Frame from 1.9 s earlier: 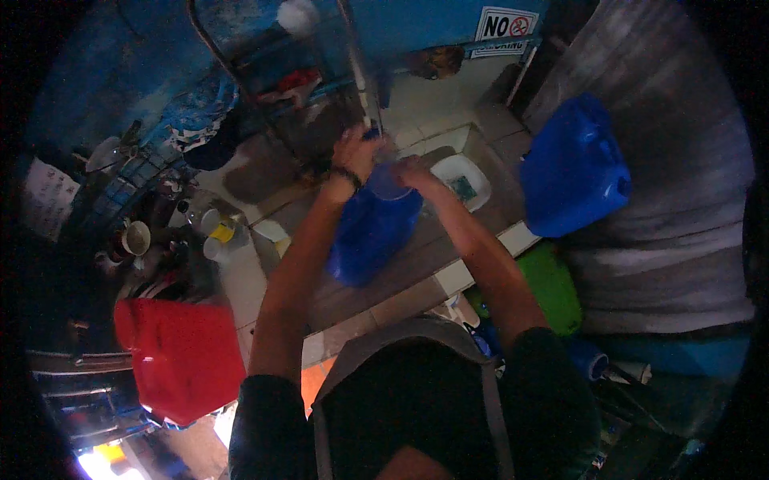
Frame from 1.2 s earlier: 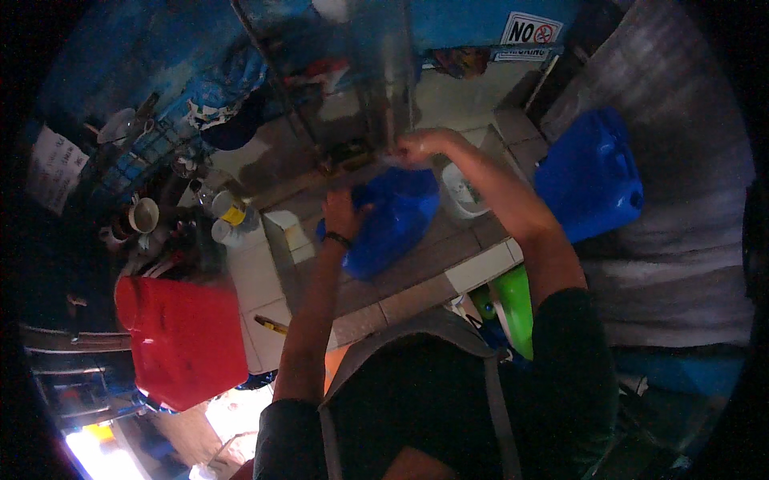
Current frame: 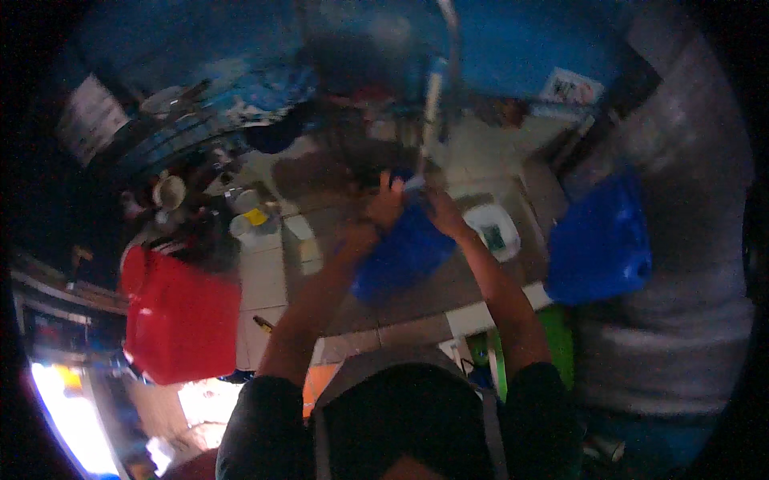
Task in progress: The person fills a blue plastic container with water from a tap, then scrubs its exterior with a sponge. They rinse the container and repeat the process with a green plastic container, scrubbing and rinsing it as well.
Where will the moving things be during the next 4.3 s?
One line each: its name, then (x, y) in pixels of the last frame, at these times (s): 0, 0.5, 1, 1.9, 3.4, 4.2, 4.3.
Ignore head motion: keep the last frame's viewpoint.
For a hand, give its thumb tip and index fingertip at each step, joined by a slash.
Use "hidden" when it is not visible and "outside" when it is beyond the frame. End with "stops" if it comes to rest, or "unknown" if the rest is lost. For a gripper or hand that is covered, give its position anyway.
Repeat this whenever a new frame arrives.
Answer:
round blue jug lid with white liner: (408, 186) (388, 210) (381, 204) (369, 209) (367, 210) (451, 196) (453, 195)
left hand: (403, 198)/(400, 184) (389, 226)/(384, 217) (390, 222)/(383, 211) (372, 222)/(359, 218) (369, 219)/(355, 212) (457, 196)/(454, 184) (458, 195)/(455, 184)
right hand: (430, 206)/(424, 191) (420, 220)/(411, 215) (441, 194)/(442, 188) (439, 207)/(445, 200) (432, 242)/(431, 237) (463, 215)/(464, 219) (456, 224)/(455, 227)

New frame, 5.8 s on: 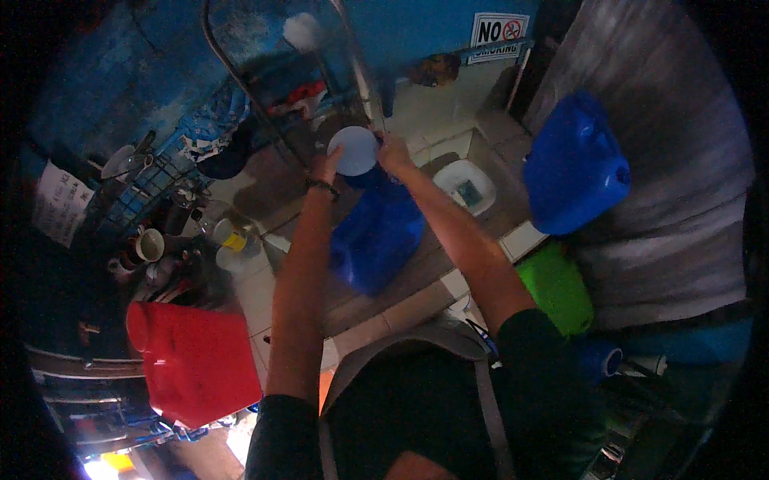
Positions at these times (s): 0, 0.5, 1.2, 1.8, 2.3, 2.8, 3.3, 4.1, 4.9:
blue plastic water jug: (377, 235) (377, 235) (396, 218) (400, 201) (383, 178) (383, 212) (337, 274) (346, 233) (386, 223)
round blue jug lid with white liner: (353, 152) (402, 153) (301, 215) (348, 228) (304, 233) (292, 219) (287, 227) (258, 232) (304, 195)
left hand: (346, 147)/(346, 146) (401, 154)/(400, 138) (290, 213)/(280, 207) (342, 234)/(348, 229) (310, 243)/(315, 239) (286, 229)/(289, 231) (266, 245)/(274, 233) (253, 249)/(242, 237) (298, 201)/(310, 198)
right hand: (376, 148)/(378, 136) (411, 188)/(409, 196) (415, 224)/(422, 226) (443, 205)/(447, 187) (441, 179)/(442, 159) (424, 202)/(419, 182) (396, 238)/(392, 237) (373, 200)/(371, 198) (384, 234)/(389, 224)

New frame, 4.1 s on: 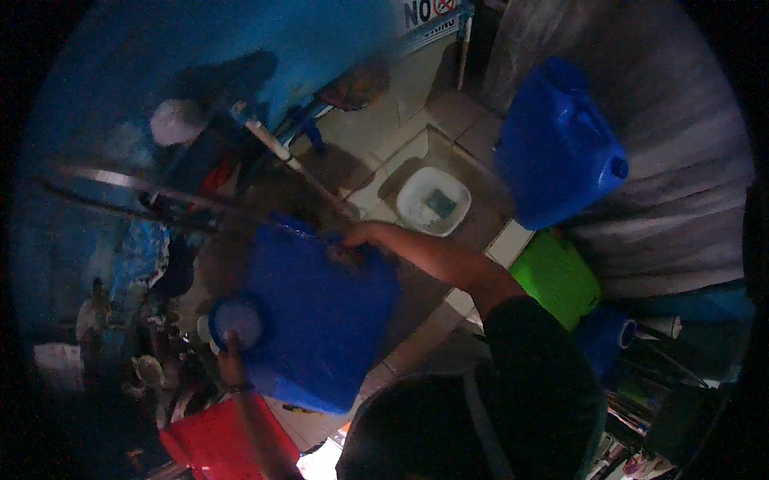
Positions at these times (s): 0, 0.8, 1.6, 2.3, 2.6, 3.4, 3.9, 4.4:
blue plastic water jug: (320, 314) (361, 284) (335, 309) (353, 302) (356, 317) stops
round blue jug lid with white liner: (238, 322) (268, 264) (259, 267) (296, 271) (338, 215) (343, 235) (322, 224) (364, 212)
left hand: (239, 341)/(224, 331) (265, 274)/(275, 263) (250, 271)/(258, 259) (279, 275)/(281, 272) (320, 218)/(306, 207) (340, 211)/(337, 199) (300, 234)/(316, 220) (370, 213)/(370, 186)
right hand: (339, 257)/(337, 250) (361, 290)/(363, 275) (346, 262)/(354, 247) (357, 225)/(361, 223) (346, 204)/(344, 197) (355, 214)/(356, 204) (321, 201)/(318, 183) (378, 268)/(375, 272)

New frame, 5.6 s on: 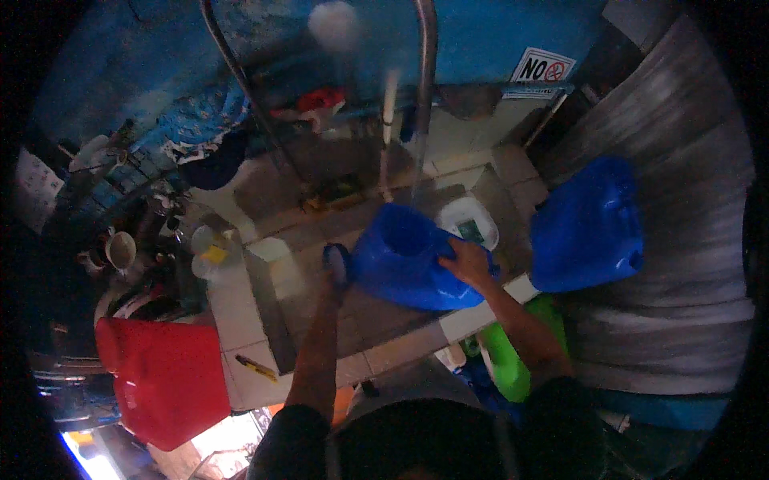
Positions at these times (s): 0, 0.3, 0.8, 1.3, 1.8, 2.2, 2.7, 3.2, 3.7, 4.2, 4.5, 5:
blue plastic water jug: (411, 262) (431, 245) (419, 222) (426, 263) (411, 263) (374, 281) (326, 297) (311, 268) (288, 332) (334, 347) (335, 346) (240, 381)
round blue jug lid with white liner: (338, 264) (359, 223) (487, 237) (434, 173) (326, 227) (282, 235) (194, 328) (165, 364) (130, 362) (266, 240) (270, 254) (196, 271)
left hand: (332, 263)/(341, 266) (345, 222)/(340, 226) (490, 224)/(460, 216) (432, 172)/(418, 155) (321, 224)/(316, 207) (272, 251)/(264, 233) (189, 338)/(176, 338) (163, 379)/(152, 380) (143, 391)/(119, 379) (300, 295)/(286, 256) (313, 303)/(300, 272) (270, 360)/(265, 341)
right hand: (442, 264)/(450, 245) (494, 258)/(497, 247) (475, 262)/(473, 259) (483, 260)/(486, 252) (440, 258)/(447, 238) (439, 273)/(438, 244) (414, 308)/(408, 304) (390, 304)/(383, 298) (400, 283)/(388, 264) (362, 303)/(341, 256) (357, 313)/(335, 275) (269, 369)/(235, 332)

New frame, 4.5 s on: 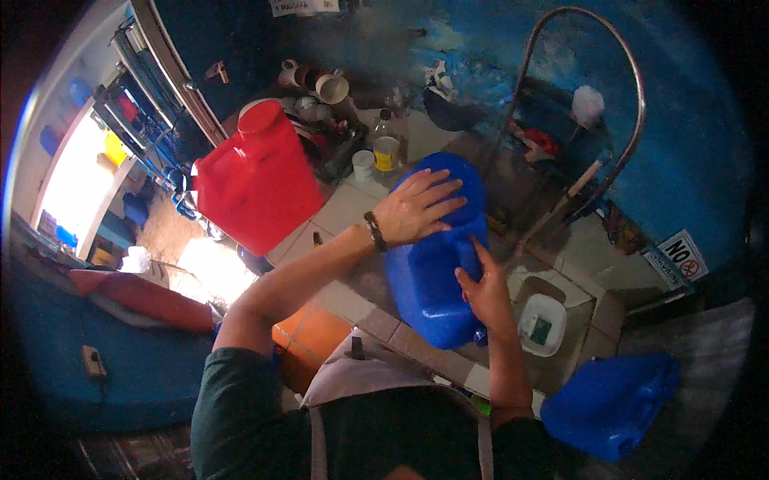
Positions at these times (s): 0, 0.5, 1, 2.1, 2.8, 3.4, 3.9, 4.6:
blue plastic water jug: (437, 266) (376, 216) (211, 291) (206, 187) (227, 148) stops
round blue jug lid with white liner: (447, 187) (403, 144) (232, 247) (218, 136) (244, 117) stops
red plastic water jug: (257, 180) (257, 180) (257, 180) (288, 187) stops
blue plastic water jug: (609, 404) (609, 404) (609, 404) (609, 404) (609, 404) (609, 404) (611, 383) (437, 252)
left hand: (445, 235)/(464, 208) (392, 229)/(396, 221) (193, 317)/(194, 306) (187, 181)/(190, 178) (221, 170)/(221, 148) (240, 160)/(230, 134) (331, 242)/(332, 231) (331, 255)/(328, 248)
right hand: (459, 273)/(471, 237) (388, 231)/(397, 190) (236, 113)/(229, 93) (274, 167)/(264, 164) (307, 269)/(299, 251) (502, 279)/(517, 265) (635, 379)/(634, 380) (445, 240)/(446, 242)

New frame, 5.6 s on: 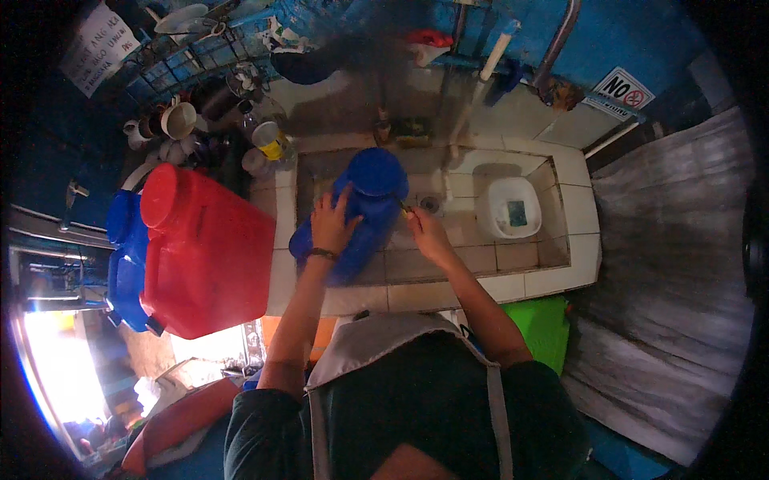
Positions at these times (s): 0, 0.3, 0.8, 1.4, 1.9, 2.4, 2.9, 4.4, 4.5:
yellow utility knife: (407, 211) (408, 200) (402, 200) (397, 207) (401, 179) (400, 184) (395, 183) hidden hidden
left hand: (355, 214)/(350, 189) (374, 199)/(377, 190) (374, 192)/(376, 188) (370, 194)/(377, 190) (371, 197)/(376, 190) (370, 206)/(375, 198) (307, 186)/(307, 185) (263, 327)/(258, 323) (278, 335)/(274, 330)
right hand: (407, 215)/(408, 209) (409, 209)/(413, 197) (409, 213)/(408, 200) (399, 213)/(399, 210) (386, 186)/(400, 182) (384, 193)/(391, 195) (390, 190)/(392, 190) (300, 284)/(297, 274) (299, 291)/(295, 278)

